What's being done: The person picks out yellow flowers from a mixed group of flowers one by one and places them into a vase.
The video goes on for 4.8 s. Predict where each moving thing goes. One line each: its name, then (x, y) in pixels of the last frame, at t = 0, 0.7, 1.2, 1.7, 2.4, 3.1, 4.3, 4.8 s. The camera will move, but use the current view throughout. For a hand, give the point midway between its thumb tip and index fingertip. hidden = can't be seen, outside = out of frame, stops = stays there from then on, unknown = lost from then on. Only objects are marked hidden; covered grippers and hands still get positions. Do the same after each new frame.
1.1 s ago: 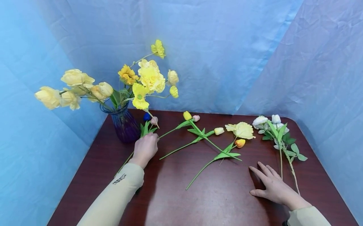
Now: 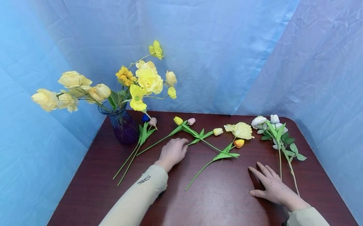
bright yellow tulip: (172, 133) (172, 133) (172, 133) (172, 133) (174, 135) (113, 134) (85, 84) (103, 110)
light pink tulip: (197, 136) (196, 137) (186, 136) (180, 136) (165, 128) stops
left hand: (189, 143) (209, 148) (197, 148) (181, 146) (164, 141) (127, 130) (106, 100) (112, 112)

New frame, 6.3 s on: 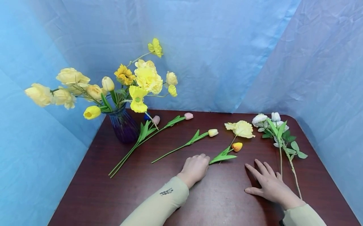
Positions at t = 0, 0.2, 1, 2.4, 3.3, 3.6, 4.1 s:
orange-yellow tulip: (214, 161) (208, 161) (180, 142) (153, 126) (134, 87) (134, 85) hidden
left hand: (207, 165) (202, 162) (173, 143) (145, 118) (131, 92) (131, 90) unknown

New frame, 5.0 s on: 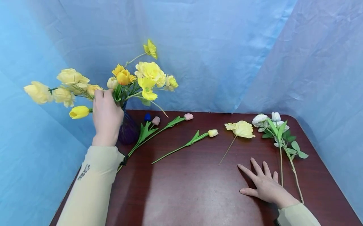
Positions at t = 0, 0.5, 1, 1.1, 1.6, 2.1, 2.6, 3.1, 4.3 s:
orange-yellow tulip: (118, 93) (111, 97) stops
pale yellow tulip: (187, 144) (187, 144) (187, 144) (187, 143) (186, 144) (182, 148) (172, 145) (164, 135) (153, 106)
left hand: (115, 99) (156, 122) (186, 144) (186, 145) (183, 146) (179, 151) (168, 147) (160, 135) (146, 109)

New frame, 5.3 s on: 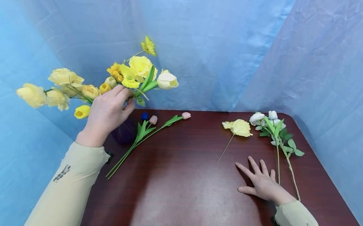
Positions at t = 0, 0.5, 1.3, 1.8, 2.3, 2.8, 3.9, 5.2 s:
pale yellow tulip: (139, 92) (133, 86) (123, 98) stops
pale yellow ruffled flower: (238, 130) (238, 130) (238, 130) (238, 130) (238, 130) (238, 130) (215, 148) (206, 152)
left hand: (132, 99) (126, 96) (120, 111) (169, 138) (208, 151) (216, 157) (182, 159) (192, 156)

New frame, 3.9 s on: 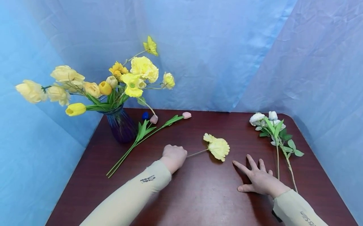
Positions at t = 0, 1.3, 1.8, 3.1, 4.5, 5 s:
pale yellow ruffled flower: (216, 148) (207, 152) (206, 152) (172, 125) (153, 95) (149, 92)
left hand: (182, 158) (192, 156) (196, 154) (158, 123) (136, 99) (134, 95)

